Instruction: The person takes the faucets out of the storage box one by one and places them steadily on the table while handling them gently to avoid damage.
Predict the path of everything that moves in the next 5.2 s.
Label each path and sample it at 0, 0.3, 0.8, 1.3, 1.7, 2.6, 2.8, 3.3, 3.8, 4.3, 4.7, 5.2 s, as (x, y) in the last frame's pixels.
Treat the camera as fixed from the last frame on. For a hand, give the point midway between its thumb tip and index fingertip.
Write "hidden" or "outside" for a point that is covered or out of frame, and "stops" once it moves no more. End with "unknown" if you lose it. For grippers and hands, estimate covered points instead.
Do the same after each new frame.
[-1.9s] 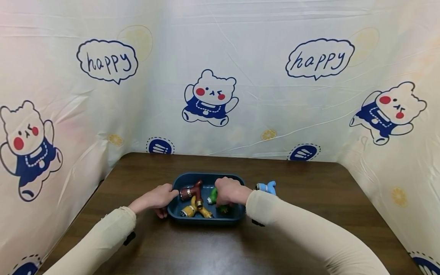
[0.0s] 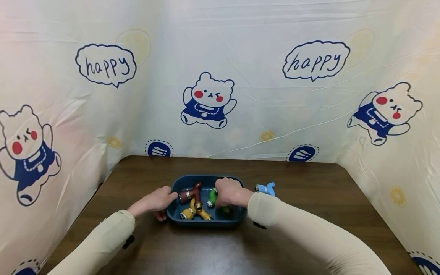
green faucet: (217, 201) (217, 201) (218, 200) (219, 198) (220, 197) (221, 195) (221, 195) (222, 196) (223, 195) (224, 193) stops
right hand: (211, 204) (212, 204) (212, 203) (212, 201) (213, 200) (215, 199) (215, 199) (215, 199) (217, 199) (218, 198) stops

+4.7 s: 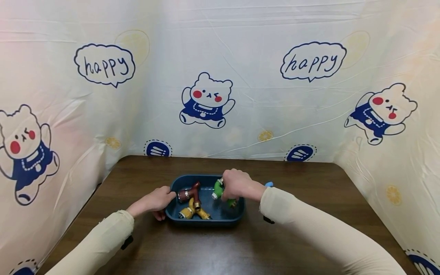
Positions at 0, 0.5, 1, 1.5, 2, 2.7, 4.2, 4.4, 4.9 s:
green faucet: (223, 192) (225, 191) (227, 190) (229, 190) (230, 189) (234, 188) (246, 189) (248, 188) (251, 187)
right hand: (217, 196) (219, 196) (223, 196) (225, 196) (227, 195) (231, 195) (242, 195) (244, 195) (247, 194)

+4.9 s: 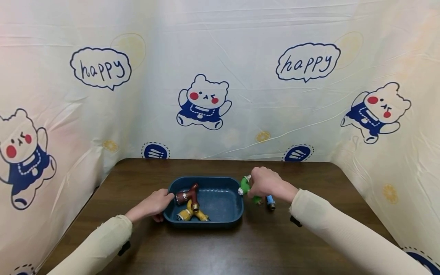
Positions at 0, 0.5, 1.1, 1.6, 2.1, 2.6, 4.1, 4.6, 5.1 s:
green faucet: (249, 188) (252, 188) (256, 189) (260, 190) (262, 191) (264, 191) (274, 194) (277, 194) (280, 194)
right hand: (245, 195) (249, 194) (253, 195) (256, 196) (258, 197) (260, 198) (269, 202) (272, 203) (275, 202)

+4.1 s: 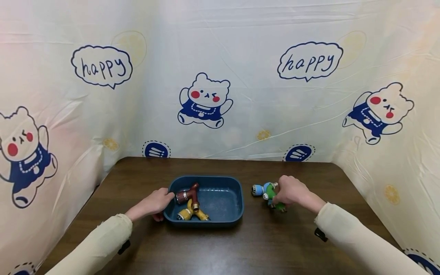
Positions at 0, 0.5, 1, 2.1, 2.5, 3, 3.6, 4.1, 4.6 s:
green faucet: (274, 194) (277, 194) (280, 193) (287, 194) (286, 193) (290, 193) (292, 193) stops
right hand: (269, 202) (272, 203) (275, 202) (282, 203) (282, 201) (287, 201) (290, 201) stops

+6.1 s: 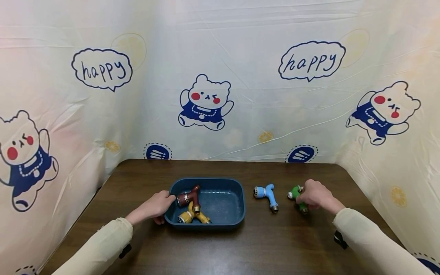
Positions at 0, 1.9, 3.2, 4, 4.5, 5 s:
green faucet: (299, 196) (290, 202) stops
right hand: (296, 204) (286, 193) (270, 188) (262, 187) (257, 188) (250, 187)

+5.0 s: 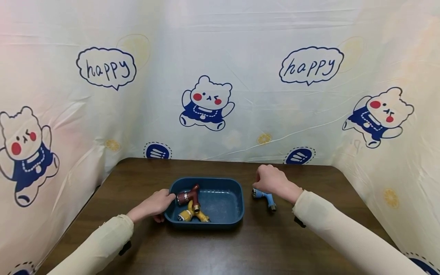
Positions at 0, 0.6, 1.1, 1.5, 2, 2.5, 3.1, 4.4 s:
right hand: (250, 186) (244, 187) (238, 187) (235, 188) (231, 187) (225, 188) (217, 189) (204, 193)

